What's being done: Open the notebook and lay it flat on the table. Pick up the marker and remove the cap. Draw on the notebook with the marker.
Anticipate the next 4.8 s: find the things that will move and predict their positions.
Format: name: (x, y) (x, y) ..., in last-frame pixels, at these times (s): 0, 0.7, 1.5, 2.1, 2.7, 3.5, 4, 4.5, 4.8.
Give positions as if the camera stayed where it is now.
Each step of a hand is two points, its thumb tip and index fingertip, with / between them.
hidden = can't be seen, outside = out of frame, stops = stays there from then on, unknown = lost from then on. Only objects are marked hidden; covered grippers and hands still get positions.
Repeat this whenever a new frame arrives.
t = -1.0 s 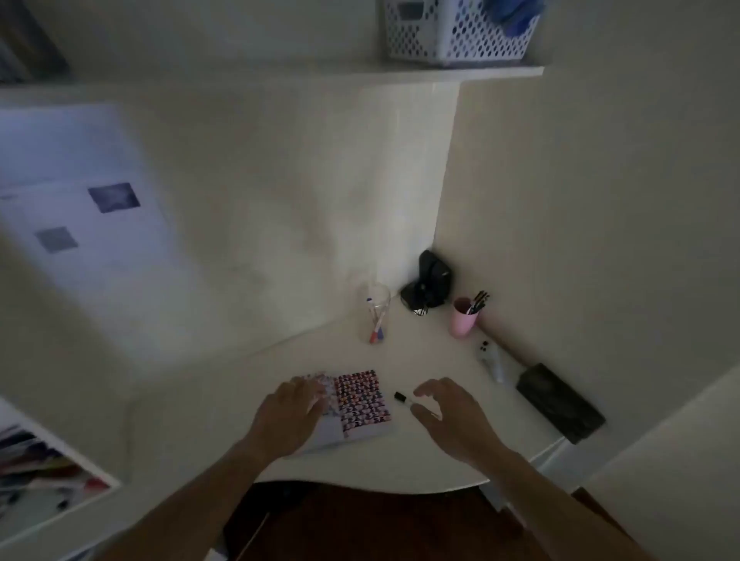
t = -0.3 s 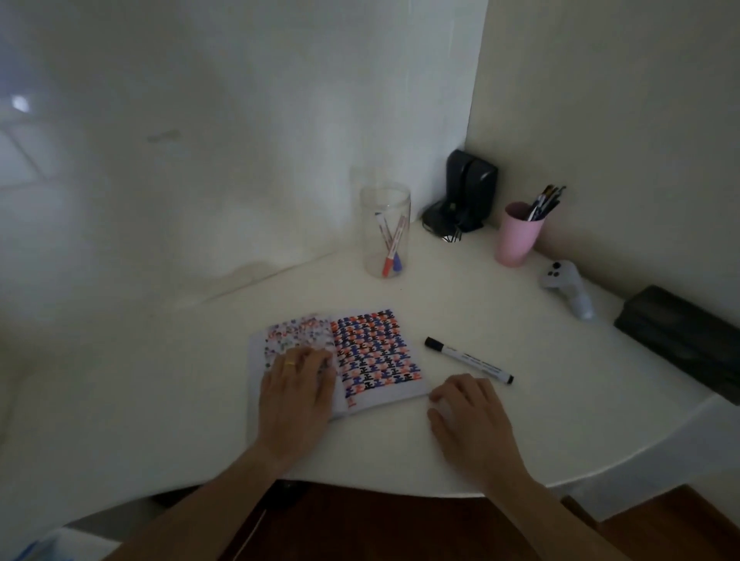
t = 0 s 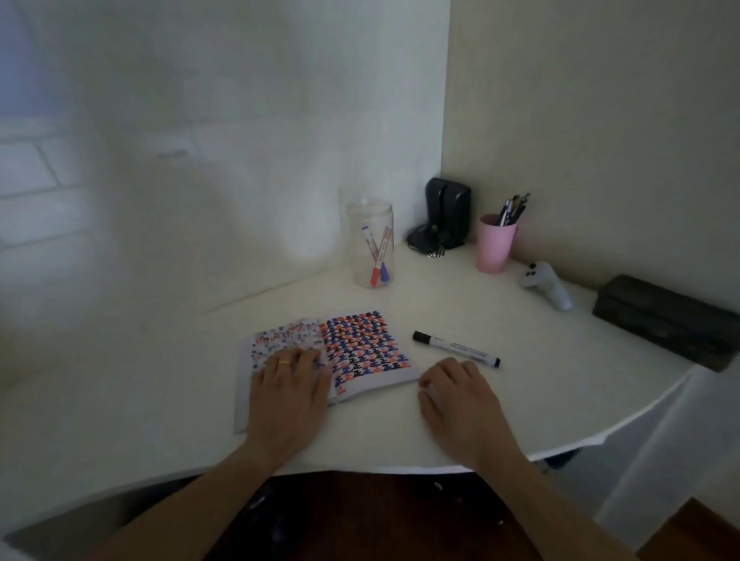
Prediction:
white whiteboard marker with black end: (459, 349) (452, 345) (367, 302) (384, 295) (388, 294) (417, 287) (398, 322) (410, 354) (409, 354)
black marker cap: (421, 338) (421, 338) (327, 305) (343, 316) hidden hidden (338, 341) stops
left hand: (322, 373)/(315, 352) (320, 381)/(336, 369) (333, 319)/(327, 296) (342, 317)/(342, 317) (344, 322)/(342, 319) (328, 318)/(326, 329) (342, 346)/(342, 341) stops
right hand: (424, 389)/(423, 386) (443, 366)/(443, 353) (357, 306)/(366, 292) (358, 294)/(352, 308) (357, 294)/(349, 310) (390, 284)/(378, 296) (351, 341)/(350, 339) (359, 373)/(356, 370) (357, 374)/(357, 372)

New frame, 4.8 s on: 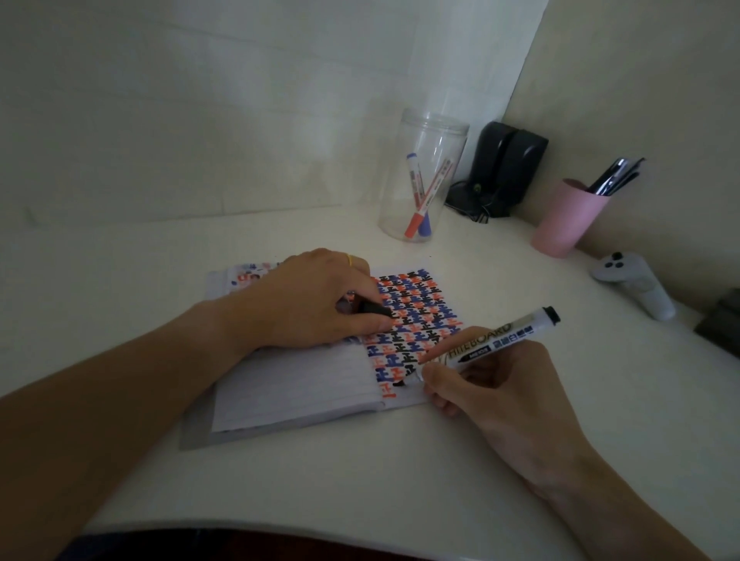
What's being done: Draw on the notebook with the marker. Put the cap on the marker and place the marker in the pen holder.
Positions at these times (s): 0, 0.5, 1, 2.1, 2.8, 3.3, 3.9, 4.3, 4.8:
white whiteboard marker with black end: (482, 346) (489, 346) (484, 350) (489, 220) (470, 248) (458, 242) (438, 234) (443, 245) (425, 278)
black marker cap: (371, 307) (372, 307) (372, 308) (371, 305) (366, 253) (365, 248) (381, 251) (398, 263) (402, 316)
left hand: (398, 319)/(390, 312) (398, 318)/(390, 311) (398, 318)/(387, 313) (396, 317)/(390, 310) (366, 259)/(381, 246) (363, 260)/(372, 239) (378, 264)/(381, 243) (402, 269)/(394, 258) (402, 279)/(379, 254)
right hand: (423, 369)/(425, 366) (429, 366)/(431, 366) (422, 372)/(423, 370) (445, 240)/(449, 247) (443, 248)/(428, 240) (441, 252)/(448, 235) (458, 236)/(460, 216) (459, 239)/(461, 225) (435, 252)/(438, 235)

